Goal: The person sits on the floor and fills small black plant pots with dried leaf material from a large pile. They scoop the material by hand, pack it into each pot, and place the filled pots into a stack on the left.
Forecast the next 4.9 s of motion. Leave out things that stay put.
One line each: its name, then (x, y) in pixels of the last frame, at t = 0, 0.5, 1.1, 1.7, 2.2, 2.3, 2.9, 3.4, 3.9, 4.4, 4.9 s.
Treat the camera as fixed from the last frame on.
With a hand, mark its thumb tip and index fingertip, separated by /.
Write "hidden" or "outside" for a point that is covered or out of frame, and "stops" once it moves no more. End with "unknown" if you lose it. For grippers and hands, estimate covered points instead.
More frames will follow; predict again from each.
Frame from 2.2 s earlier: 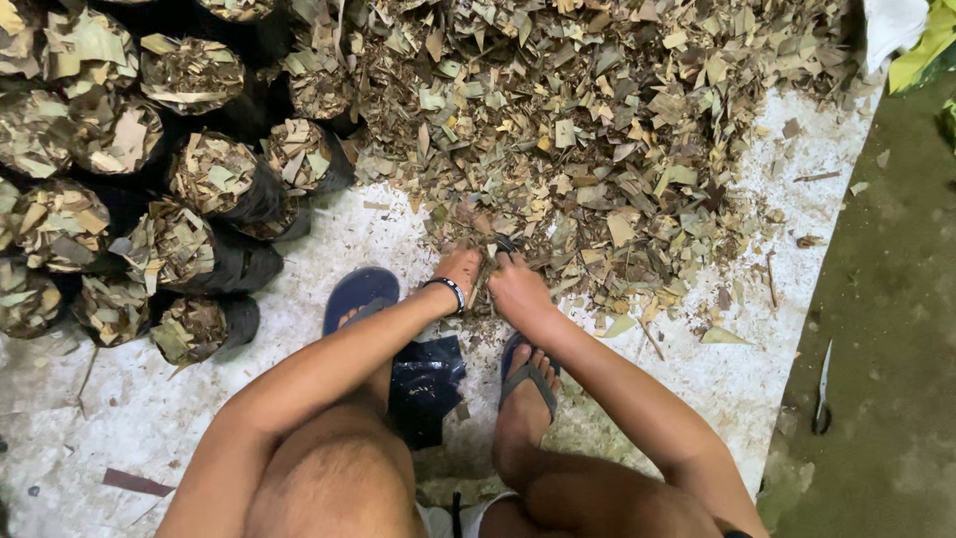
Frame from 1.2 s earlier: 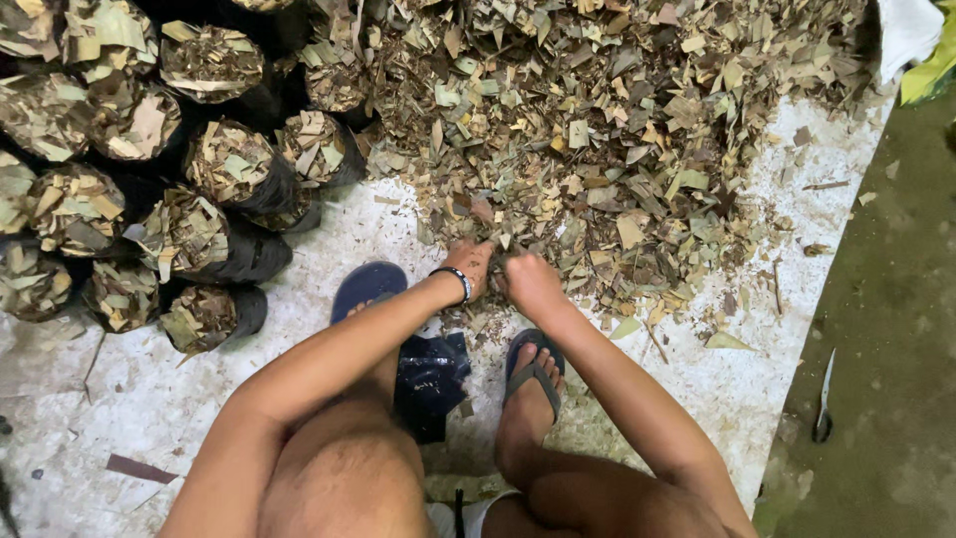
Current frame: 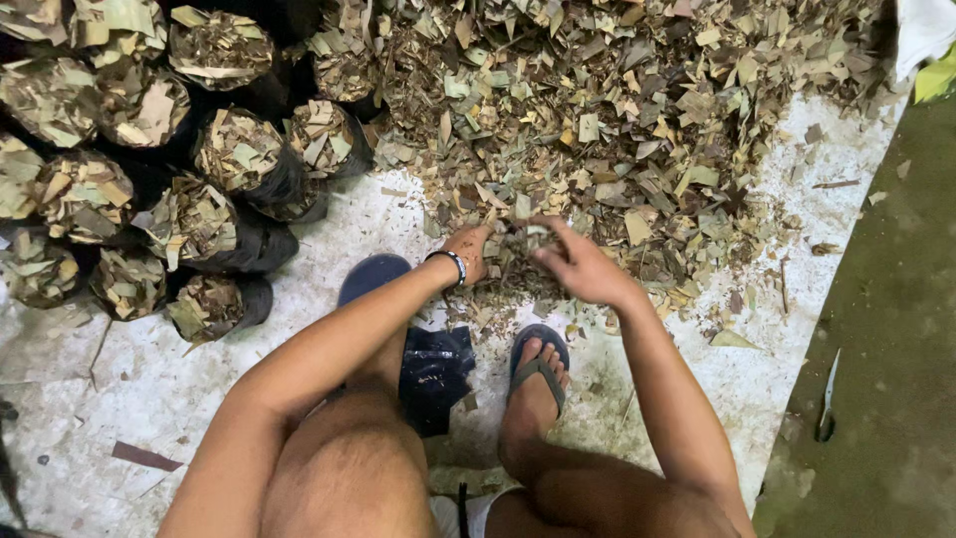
left hand: (484, 263)/(492, 230) (486, 265)/(501, 224) (490, 282)/(506, 229) (483, 276)/(520, 239) (492, 270)/(523, 243) (492, 274)/(521, 247) (498, 298)/(511, 252) (505, 291)/(497, 235) (498, 289)/(491, 229) (487, 279)/(492, 241) (497, 284)/(491, 232)
right hand: (533, 253)/(534, 212) (502, 302)/(489, 263) (514, 305)/(494, 279) (522, 257)/(532, 241) (535, 261)/(538, 248) (535, 256)/(536, 246) (522, 243)/(524, 235) (527, 276)/(532, 243) (509, 265)/(528, 237) (518, 290)/(498, 271) (535, 283)/(507, 260)

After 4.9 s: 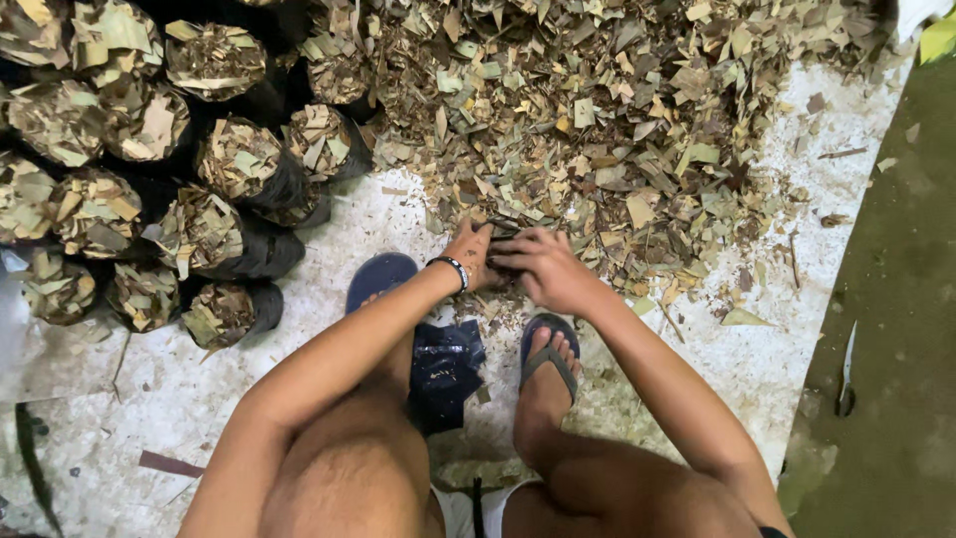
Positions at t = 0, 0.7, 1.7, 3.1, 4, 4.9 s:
left hand: (499, 281)/(490, 231) (496, 249)/(488, 238) (484, 267)/(492, 233) (504, 271)/(512, 220) (499, 269)/(505, 211) (486, 274)/(504, 222)
right hand: (535, 278)/(506, 257) (558, 233)/(521, 167) (537, 220)/(506, 204) (540, 278)/(528, 262) (584, 252)/(619, 197) (520, 271)/(511, 257)

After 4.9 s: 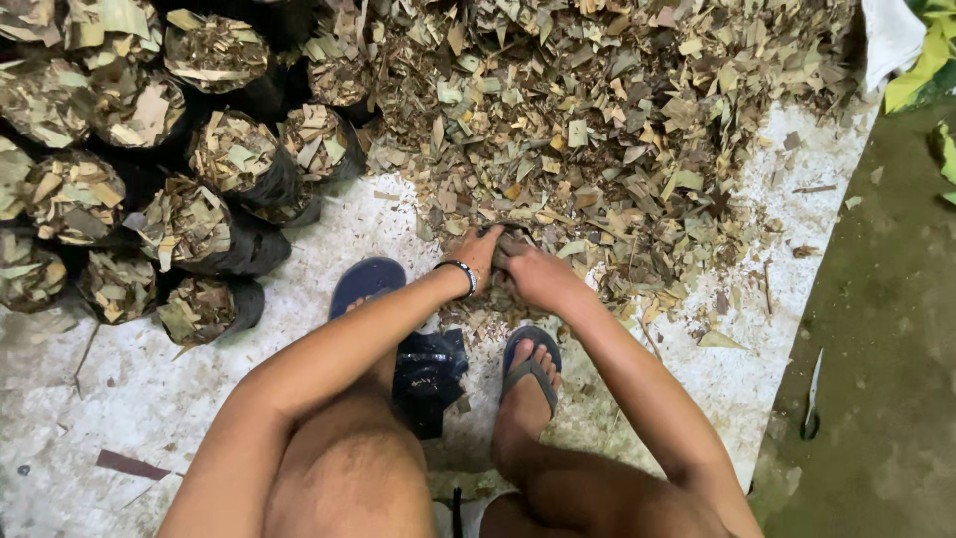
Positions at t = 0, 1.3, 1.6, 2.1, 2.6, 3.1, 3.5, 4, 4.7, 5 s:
left hand: (476, 282)/(496, 231) (496, 282)/(497, 229) (489, 289)/(496, 234) (487, 280)/(500, 234) (496, 287)/(491, 233) (503, 252)/(498, 237) (488, 241)/(492, 210) (497, 247)/(505, 225) (488, 255)/(509, 235) (485, 250)/(503, 240)
right hand: (512, 280)/(503, 266) (515, 258)/(534, 232) (515, 256)/(529, 230) (504, 267)/(519, 225) (510, 273)/(528, 242) (534, 259)/(533, 238) (532, 233)/(530, 230) (523, 246)/(523, 231) (522, 232)/(524, 227) (519, 236)/(519, 232)

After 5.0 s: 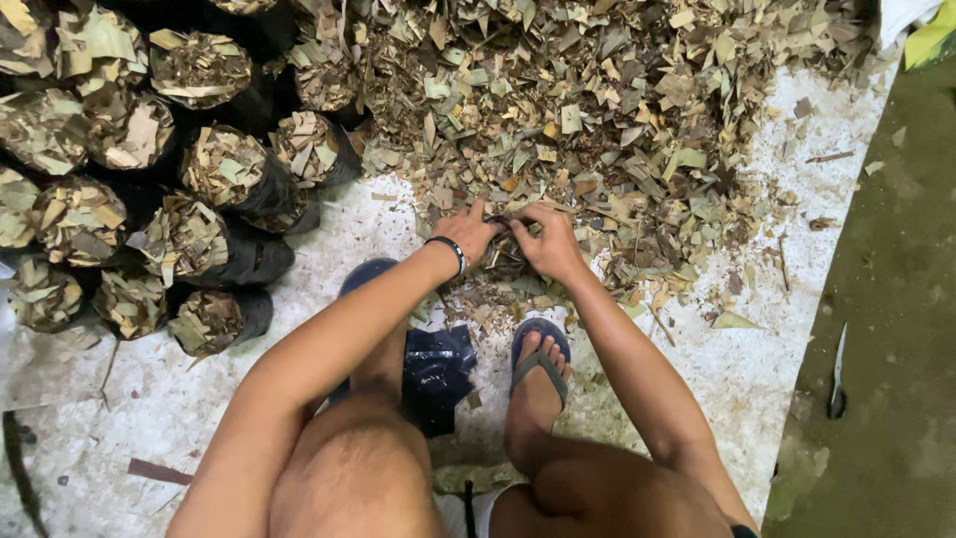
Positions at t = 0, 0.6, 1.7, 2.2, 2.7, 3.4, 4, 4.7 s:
left hand: (485, 244)/(503, 233) (478, 222)/(481, 190) (472, 228)/(471, 225) (479, 237)/(496, 211) (480, 233)/(492, 205) (481, 237)/(495, 211) (485, 255)/(497, 215) (480, 245)/(495, 214)
right hand: (516, 228)/(516, 224) (501, 256)/(492, 232) (497, 251)/(490, 230) (496, 270)/(490, 248) (505, 250)/(511, 211) (505, 249)/(511, 216) (502, 259)/(506, 238) (486, 288)/(494, 244)

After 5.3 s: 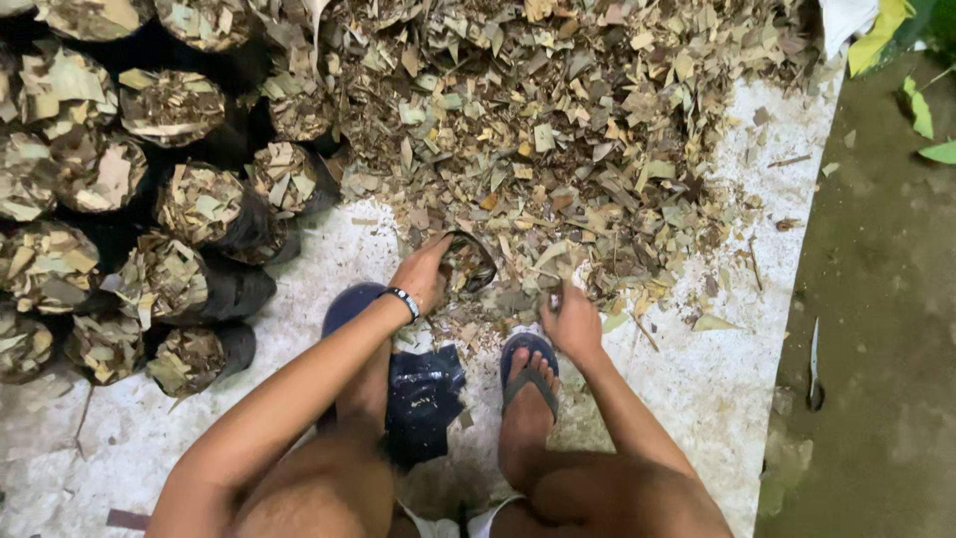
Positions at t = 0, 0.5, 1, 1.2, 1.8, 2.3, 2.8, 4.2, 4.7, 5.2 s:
small black plastic plant pot: (465, 265) (446, 254) (449, 261) (450, 261) (449, 259) (448, 261) (432, 236) (402, 253) (418, 257) (425, 254)
left hand: (431, 271)/(449, 231) (420, 273)/(423, 230) (424, 277)/(427, 234) (424, 275)/(429, 233) (425, 276)/(429, 233) (423, 277)/(424, 236) (411, 256)/(400, 211) (383, 281)/(368, 230) (395, 285)/(387, 235) (403, 281)/(395, 232)
right hand: (542, 301)/(559, 291) (537, 212)/(575, 157) (531, 213)/(535, 163) (542, 257)/(546, 213) (572, 167)/(633, 179) (548, 241)/(604, 188) (490, 272)/(497, 238) (520, 219)/(544, 156) (581, 207)/(601, 170) (626, 248)/(665, 224)

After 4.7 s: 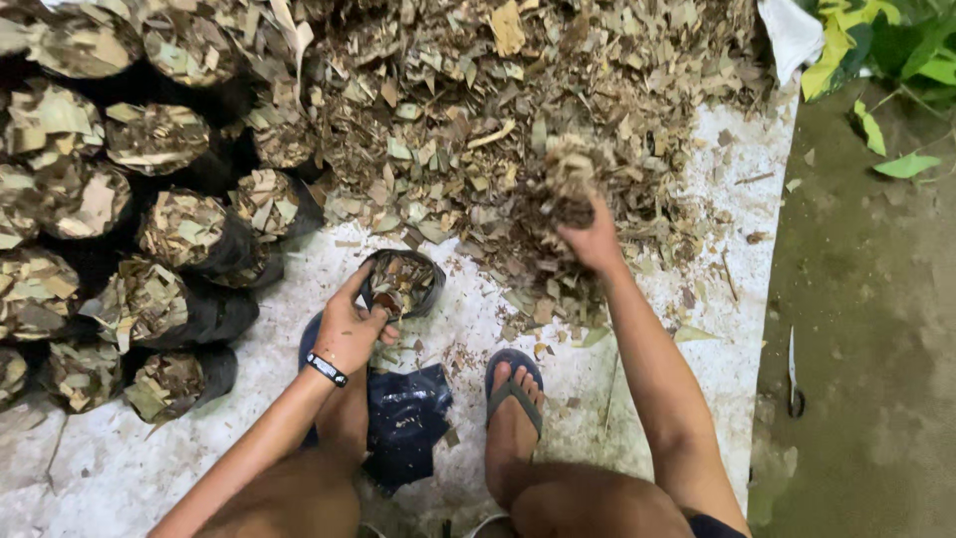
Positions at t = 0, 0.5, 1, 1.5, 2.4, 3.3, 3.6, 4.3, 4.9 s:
small black plastic plant pot: (402, 284) (409, 281) (412, 284) (409, 285) (414, 287) (464, 256) stops
left hand: (380, 313)/(371, 264) (388, 309)/(379, 260) (392, 309)/(382, 262) (390, 309)/(379, 263) (395, 310)/(384, 264) (442, 269)/(446, 223) stops
right hand: (560, 229)/(578, 193) (605, 267)/(641, 243) (528, 304)/(543, 304) (564, 193)/(572, 186) (493, 218)/(511, 205) (528, 229)/(504, 206) (549, 223)/(538, 175) (533, 240)/(506, 199) (492, 246)/(486, 191)

